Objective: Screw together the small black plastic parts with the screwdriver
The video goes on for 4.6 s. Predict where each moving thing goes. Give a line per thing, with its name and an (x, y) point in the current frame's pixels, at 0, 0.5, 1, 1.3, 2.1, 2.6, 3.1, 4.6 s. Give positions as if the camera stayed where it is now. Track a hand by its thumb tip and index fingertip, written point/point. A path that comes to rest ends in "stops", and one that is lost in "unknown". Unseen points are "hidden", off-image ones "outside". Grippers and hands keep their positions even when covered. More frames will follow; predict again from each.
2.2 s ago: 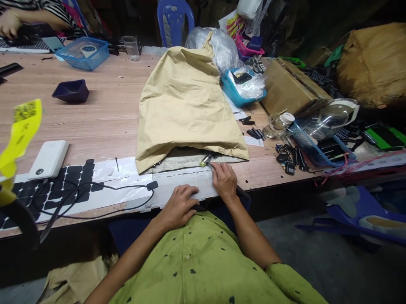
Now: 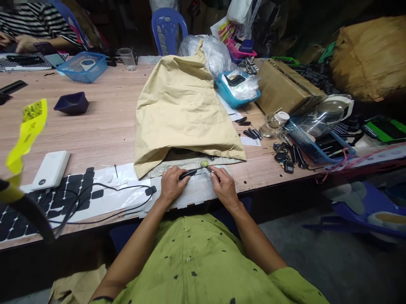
left hand: (186, 176)/(187, 172) (188, 176)/(188, 173) (188, 176)/(189, 173) (190, 183)/(190, 180) (181, 173)/(183, 173) (167, 161)/(163, 151) (161, 161)/(149, 158) (186, 179)/(188, 172)
right hand: (212, 173)/(206, 167) (206, 178)/(198, 172) (211, 170)/(204, 165) (211, 169)/(206, 164) (210, 169)/(206, 164) (209, 169)/(205, 164) (207, 170)/(203, 166) (213, 175)/(207, 169)

